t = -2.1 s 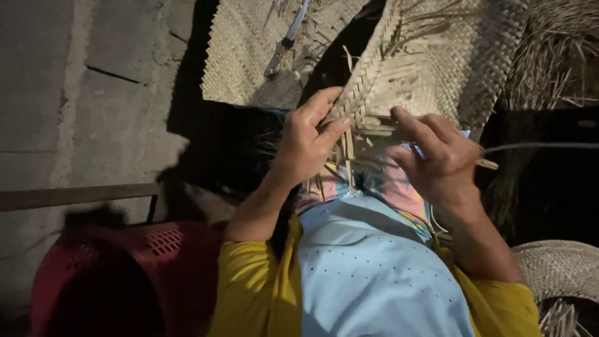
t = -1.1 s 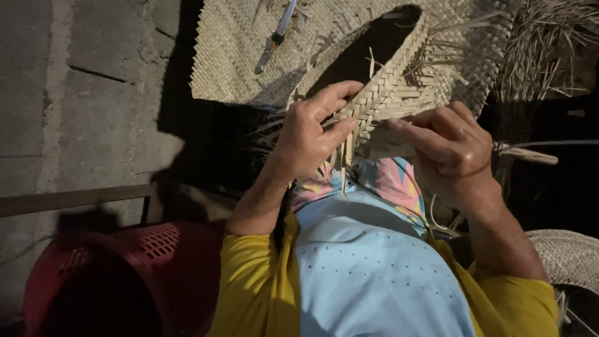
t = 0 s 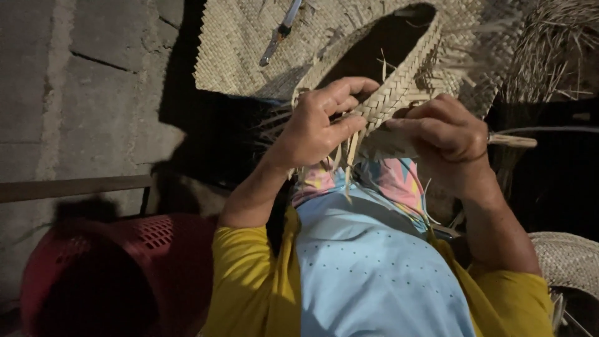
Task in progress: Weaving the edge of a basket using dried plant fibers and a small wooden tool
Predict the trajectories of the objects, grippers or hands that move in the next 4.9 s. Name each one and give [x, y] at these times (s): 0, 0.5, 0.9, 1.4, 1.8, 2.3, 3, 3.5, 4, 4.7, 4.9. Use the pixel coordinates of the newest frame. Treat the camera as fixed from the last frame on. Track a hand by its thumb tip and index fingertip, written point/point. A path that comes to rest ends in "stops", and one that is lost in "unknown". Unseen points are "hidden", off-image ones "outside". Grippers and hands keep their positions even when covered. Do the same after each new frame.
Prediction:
small wooden-handled weaving tool: [494, 139] [484, 134] [485, 130] [481, 136] [474, 136] [473, 137] [470, 137] [476, 134] stops
left hand: [361, 126]/[374, 90] [349, 120]/[362, 86] [343, 131]/[363, 88] [357, 124]/[359, 127] [363, 147]/[363, 139] [362, 140]/[362, 128] [345, 115]/[339, 112] [349, 111]/[350, 110] [351, 114]/[350, 108] [354, 114]/[349, 104] [349, 115]/[349, 111]
right hand: [397, 136]/[389, 127] [396, 128]/[390, 121] [395, 128]/[388, 119] [393, 129]/[384, 118] [383, 121]/[377, 119] [385, 116]/[373, 116] [382, 115]/[372, 115] [379, 121]/[376, 118] [383, 117]/[378, 116] stops

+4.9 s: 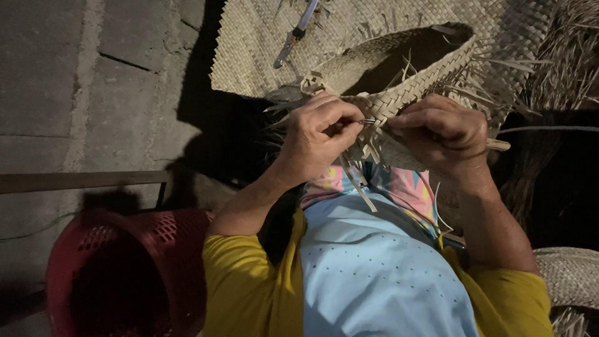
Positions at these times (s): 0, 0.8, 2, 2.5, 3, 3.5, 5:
small wooden-handled weaving tool: [491, 143] [491, 143] [486, 159] [493, 162] [494, 163] [493, 162] [504, 168]
left hand: [363, 121]/[363, 117] [365, 119]/[364, 115] [376, 155]/[375, 125] [359, 126]/[362, 124] [350, 124]/[360, 104] [358, 127]/[357, 101] [354, 128]/[377, 89]
right hand: [396, 124]/[396, 124] [396, 127]/[391, 127] [413, 137]/[383, 122] [420, 136]/[390, 125] [417, 141]/[395, 125] [405, 147]/[395, 124] [408, 146]/[387, 129]

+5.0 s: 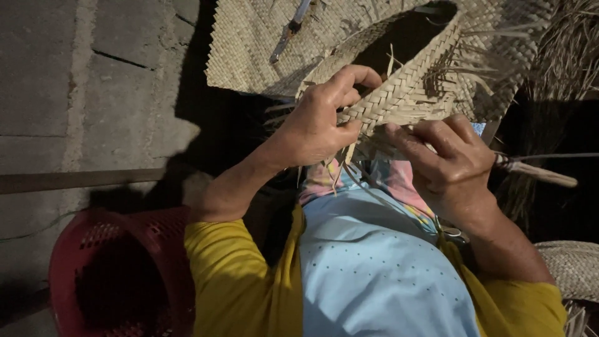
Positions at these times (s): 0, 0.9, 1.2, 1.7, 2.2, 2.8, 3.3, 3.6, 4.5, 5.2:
small wooden-handled weaving tool: [508, 165] [494, 139] [501, 137] [489, 145] [481, 146] [478, 141] [481, 138] [484, 140] [485, 149] [482, 156]
left hand: [354, 124]/[378, 84] [359, 121]/[383, 98] [356, 134]/[383, 92] [371, 146]/[370, 142] [355, 109]/[357, 110] [349, 117]/[345, 126] [348, 120]/[347, 132] [360, 125]/[354, 124] [359, 111]/[365, 95] [366, 125]/[366, 124]
right hand: [409, 142]/[388, 126] [397, 136]/[396, 130] [397, 134]/[401, 125] [390, 135]/[388, 125] [379, 120]/[376, 121] [384, 124]/[380, 126] [384, 127]/[380, 129] [388, 124]/[384, 124] [395, 125]/[376, 123] [410, 137]/[373, 127]

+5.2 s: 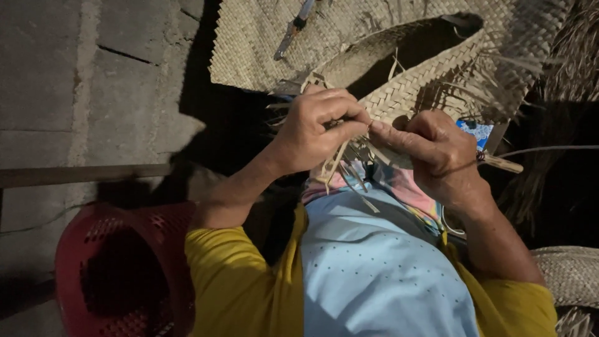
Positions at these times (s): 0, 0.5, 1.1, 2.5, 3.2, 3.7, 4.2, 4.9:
small wooden-handled weaving tool: [486, 158] [488, 162] [494, 164] [495, 163] [504, 164] [499, 161] [507, 167] [492, 150]
left hand: [368, 125]/[368, 124] [357, 120]/[367, 122] [357, 126]/[364, 124] [355, 132]/[335, 129] [359, 124]/[332, 124] [356, 126]/[369, 105] [357, 122]/[380, 88] [369, 124]/[386, 89]
right hand: [413, 138]/[375, 127] [417, 138]/[381, 130] [415, 147]/[387, 135] [420, 145]/[393, 130] [410, 160]/[398, 142] [404, 140]/[395, 129] [411, 142]/[390, 121] [400, 132]/[408, 128]

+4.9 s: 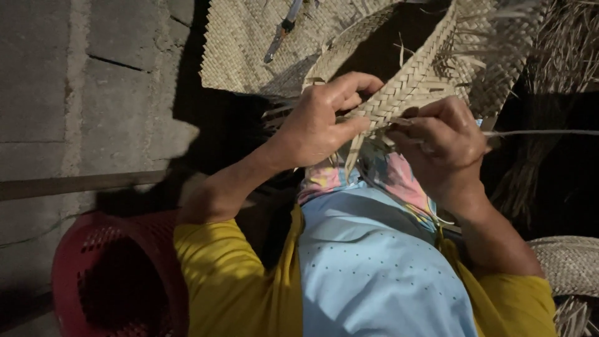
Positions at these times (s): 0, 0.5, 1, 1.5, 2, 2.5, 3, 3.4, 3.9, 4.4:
woven straw basket: [389, 75] [389, 73] [383, 76] [383, 74] [382, 76] [381, 77] [381, 79] [377, 77] [372, 78] [368, 76]
small wooden-handled weaving tool: [487, 147] [483, 157] [496, 156] [510, 155] [512, 167] [511, 173] [500, 151] [497, 141] [494, 143] [489, 141]
left hand: [363, 124]/[379, 89] [364, 122]/[345, 125] [357, 122]/[341, 122] [360, 123]/[343, 119] [357, 118]/[344, 119] [358, 122]/[350, 118] [357, 123]/[350, 116] [358, 122]/[372, 96] [354, 119]/[380, 90] [364, 124]/[383, 116]
right hand: [394, 131]/[402, 127] [404, 124]/[412, 126] [471, 141]/[456, 148] [417, 134]/[398, 125] [414, 137]/[395, 125] [412, 135]/[398, 125] [401, 137]/[388, 128] [395, 134]/[391, 125] [389, 134]/[393, 123] [391, 132]/[392, 123]

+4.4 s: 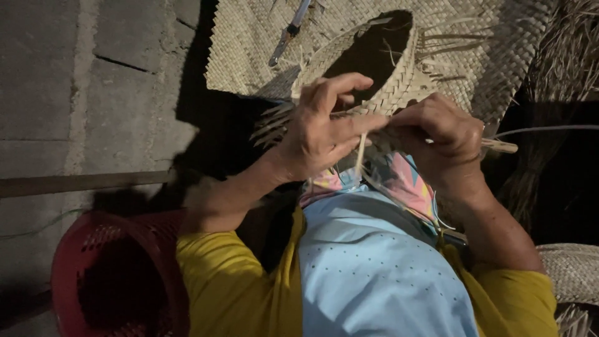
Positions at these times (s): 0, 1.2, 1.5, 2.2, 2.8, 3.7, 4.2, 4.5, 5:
woven straw basket: [370, 80] [366, 83] [365, 83] stops
left hand: [366, 126]/[384, 119] [359, 128]/[351, 128] [360, 133]/[348, 125] [358, 135]/[355, 130] [371, 131]/[360, 125] [357, 132]/[355, 129] [358, 130]/[357, 126] [361, 129]/[359, 125] [365, 132]/[361, 122]
right hand: [391, 135]/[393, 125] [383, 126]/[384, 123] [391, 124]/[391, 121] [389, 127]/[387, 127] [394, 125]/[389, 123] [396, 132]/[396, 127] [391, 134]/[393, 130] [399, 133]/[395, 127] [392, 134]/[392, 133]

